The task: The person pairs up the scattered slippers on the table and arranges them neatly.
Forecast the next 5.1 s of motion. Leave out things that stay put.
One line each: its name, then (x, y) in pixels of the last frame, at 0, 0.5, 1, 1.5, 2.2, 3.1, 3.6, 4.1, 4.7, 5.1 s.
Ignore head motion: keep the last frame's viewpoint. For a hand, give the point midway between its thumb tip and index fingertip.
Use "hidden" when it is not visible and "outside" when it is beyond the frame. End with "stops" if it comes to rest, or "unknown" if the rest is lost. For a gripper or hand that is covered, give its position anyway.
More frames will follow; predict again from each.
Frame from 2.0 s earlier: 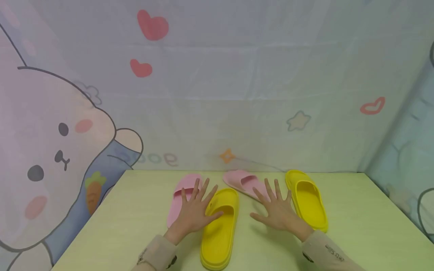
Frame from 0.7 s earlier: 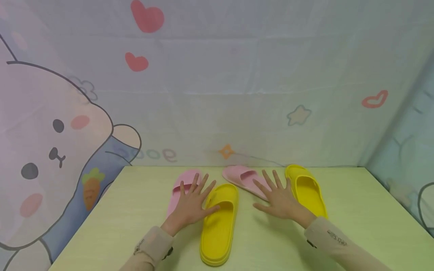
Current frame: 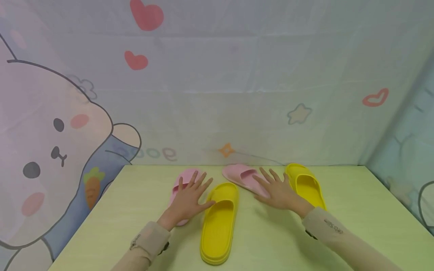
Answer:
pink slipper: (183, 196) (183, 196) (183, 196) (183, 196) (183, 196) (184, 197) (184, 198) (182, 199) (180, 207) (180, 208)
pink slipper: (250, 181) (250, 181) (250, 181) (250, 181) (250, 181) (251, 182) (252, 183) (256, 187) (261, 193) (263, 195)
right hand: (251, 182) (250, 177) (248, 174) (244, 170) (236, 167) (236, 170) (238, 173) (242, 177) (246, 185) (248, 184)

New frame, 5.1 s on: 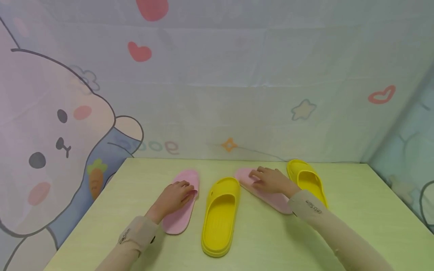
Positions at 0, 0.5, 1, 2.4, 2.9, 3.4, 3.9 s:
pink slipper: (182, 201) (180, 204) (180, 205) (171, 209) (165, 211) (164, 210) (160, 208)
pink slipper: (264, 190) (267, 194) (268, 193) (274, 200) (277, 200) (266, 195) (242, 193)
left hand: (194, 190) (191, 189) (194, 184) (187, 191) (182, 193) (180, 192) (177, 189)
right hand: (249, 179) (250, 178) (248, 175) (251, 183) (252, 180) (242, 172) (225, 168)

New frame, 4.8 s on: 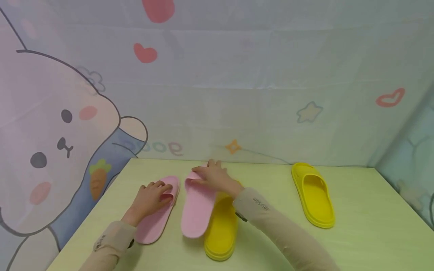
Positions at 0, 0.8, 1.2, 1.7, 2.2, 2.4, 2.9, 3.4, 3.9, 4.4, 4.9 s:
pink slipper: (158, 209) (156, 211) (157, 212) (159, 213) (159, 213) (159, 213) (159, 212) (161, 210) (165, 203) (168, 196) (169, 193)
pink slipper: (200, 202) (192, 214) (192, 215) (193, 215) (193, 215) (193, 215) (193, 215) (193, 212) (196, 205) (198, 198) (199, 195)
left hand: (174, 191) (173, 191) (174, 192) (166, 201) (161, 225) (160, 231) (159, 234) (158, 232) (164, 222) (168, 214) (170, 211)
right hand: (190, 173) (184, 186) (184, 188) (187, 198) (185, 219) (185, 229) (185, 238) (186, 236) (188, 226) (191, 218) (193, 214)

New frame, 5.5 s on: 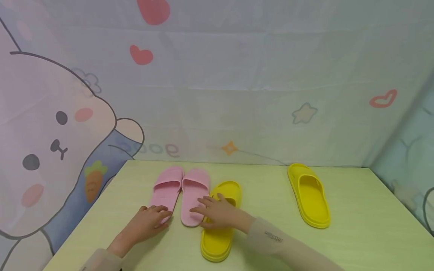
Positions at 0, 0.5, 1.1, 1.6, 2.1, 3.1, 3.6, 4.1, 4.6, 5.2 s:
yellow slipper: (221, 220) (221, 220) (221, 220) (221, 220) (222, 221) (224, 211) (224, 205) (225, 202) (224, 200) (223, 198)
yellow slipper: (309, 195) (309, 195) (309, 195) (309, 195) (309, 195) (304, 200) (293, 204) (278, 206) (263, 204) (255, 198)
left hand: (172, 214) (193, 223) (208, 235) (220, 247) (219, 249) (221, 234) (223, 228) (225, 224) stops
right hand: (196, 212) (222, 214) (254, 214) (288, 216) (306, 216) (301, 220) (289, 226) (274, 230) (260, 227) (251, 219)

